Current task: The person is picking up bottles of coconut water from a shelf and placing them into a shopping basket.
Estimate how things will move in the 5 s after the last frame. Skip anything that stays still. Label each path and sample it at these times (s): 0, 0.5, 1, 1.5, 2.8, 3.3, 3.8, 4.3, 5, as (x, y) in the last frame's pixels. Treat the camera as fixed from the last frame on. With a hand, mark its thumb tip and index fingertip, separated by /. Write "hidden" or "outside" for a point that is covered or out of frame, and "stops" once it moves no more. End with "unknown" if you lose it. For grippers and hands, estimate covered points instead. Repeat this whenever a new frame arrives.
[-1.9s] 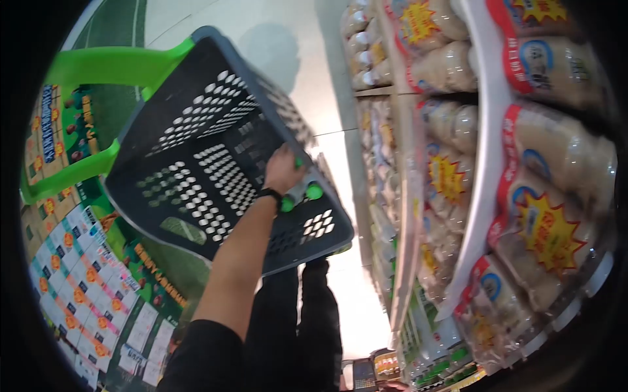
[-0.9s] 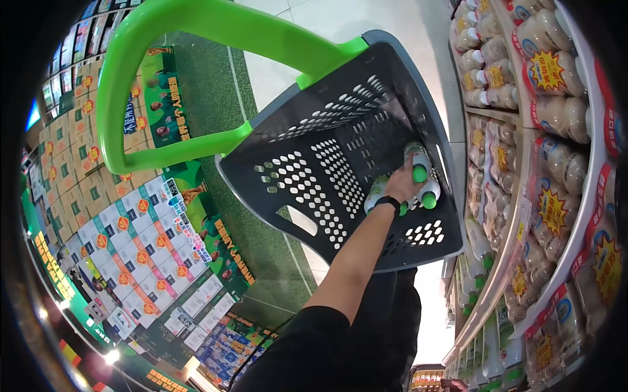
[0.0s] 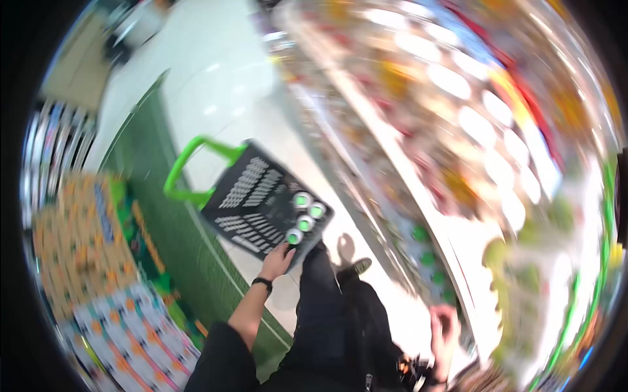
white coconut water bottle with green cap: hidden (572, 340) (572, 340) (566, 336) (556, 340) (541, 338) (550, 304) (536, 333) (540, 370)
left hand: (290, 252)/(285, 247) (443, 289)/(440, 284) (482, 298)/(483, 293) (487, 292)/(488, 284) (530, 363)/(539, 351) (513, 355)/(536, 314) (533, 346)/(527, 317) (515, 378)/(539, 314) unknown
right hand: (430, 304)/(431, 294) (544, 346)/(550, 346) (578, 334)/(583, 332) (570, 332)/(574, 337) (555, 338)/(558, 344) (554, 368)/(568, 339) (532, 370)/(571, 320) (536, 369)/(574, 339) (524, 373)/(566, 350)

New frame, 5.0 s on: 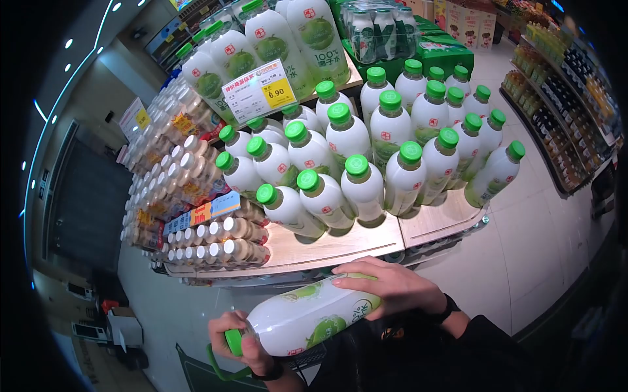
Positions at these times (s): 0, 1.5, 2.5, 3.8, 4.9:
white coconut water bottle with green cap: (309, 316) (274, 353) (281, 343) (302, 334) (285, 334)
left hand: (248, 345)/(235, 324) (253, 363)/(242, 360) (284, 343)/(282, 347) (305, 332)/(300, 335) (289, 337)/(289, 338)
right hand: (368, 312)/(334, 276) (316, 339)/(299, 311) (303, 332)/(308, 326) (305, 332)/(306, 326) (319, 329)/(317, 322)

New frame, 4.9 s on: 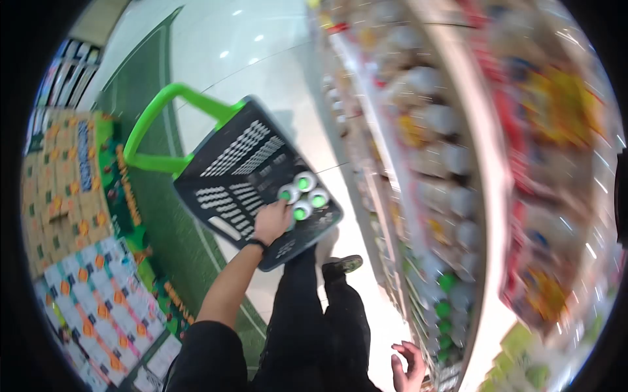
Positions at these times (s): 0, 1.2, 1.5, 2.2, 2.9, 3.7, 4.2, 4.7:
left hand: (288, 207)/(284, 203) outside outside outside unknown
right hand: (394, 358)/(402, 343) outside outside unknown

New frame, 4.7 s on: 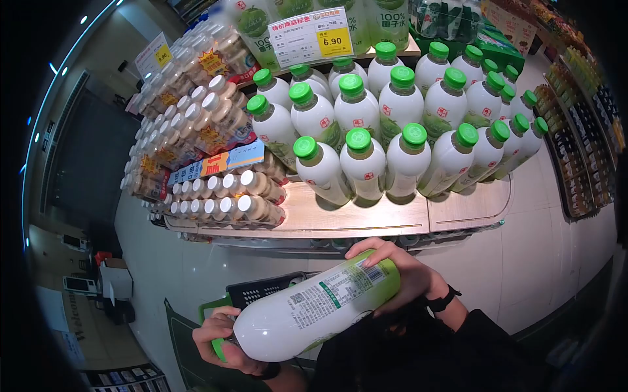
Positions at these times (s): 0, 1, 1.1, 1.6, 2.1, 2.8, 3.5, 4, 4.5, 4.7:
white coconut water bottle with green cap: (312, 310) (267, 335) (269, 331) (288, 320) (301, 314) (304, 313) (306, 318) stops
left hand: (223, 345)/(225, 323) (265, 335)/(260, 338) (271, 334)/(267, 338) (290, 322)/(287, 326) (306, 315)/(301, 316) (311, 313)/(302, 316) (308, 311)/(309, 316) (314, 276)/(311, 287) (323, 262)/(319, 276) (312, 272)/(310, 284)
right hand: (374, 312)/(364, 263) (288, 313)/(286, 309) (284, 317)/(281, 312) (305, 303)/(304, 301) (337, 304)/(334, 301) (328, 306)/(325, 301) (323, 300)/(315, 290) (461, 207)/(463, 203) (535, 142)/(549, 134) (529, 147)/(538, 137)

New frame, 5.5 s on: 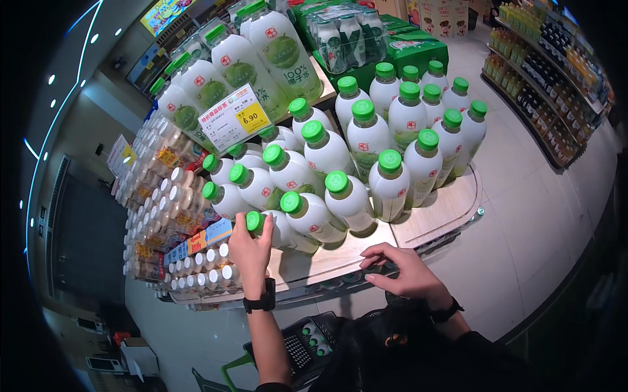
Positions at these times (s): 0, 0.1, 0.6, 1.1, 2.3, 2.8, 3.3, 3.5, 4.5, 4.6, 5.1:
white coconut water bottle with green cap: (282, 232) (284, 238) (285, 328) (265, 352) (218, 388) (261, 375) (278, 348) (289, 344) (299, 343) stops
left hand: (268, 214)/(252, 218) (270, 228)/(253, 235) (244, 358)/(236, 348) (206, 380)/(202, 374) outside (267, 373)/(262, 376) (285, 349)/(281, 351) (291, 342)/(289, 344) (305, 340)/(302, 344) stops
right hand: (369, 275)/(365, 253) (375, 280)/(370, 254) (331, 319)/(311, 274) (322, 349)/(290, 305) (259, 378)/(227, 364) (260, 361)/(253, 354) (296, 349)/(294, 345) (305, 346)/(304, 343) (309, 342)/(310, 339) (311, 342)/(312, 339) (314, 343)/(315, 339)

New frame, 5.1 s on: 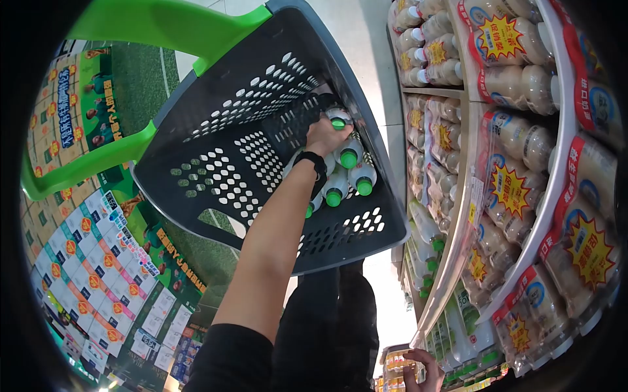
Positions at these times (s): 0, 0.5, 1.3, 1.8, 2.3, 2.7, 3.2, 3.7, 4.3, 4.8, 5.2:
left hand: (349, 127)/(322, 114) (332, 149)/(312, 126) outside unknown
right hand: (407, 367)/(412, 354) (418, 386)/(428, 371) unknown

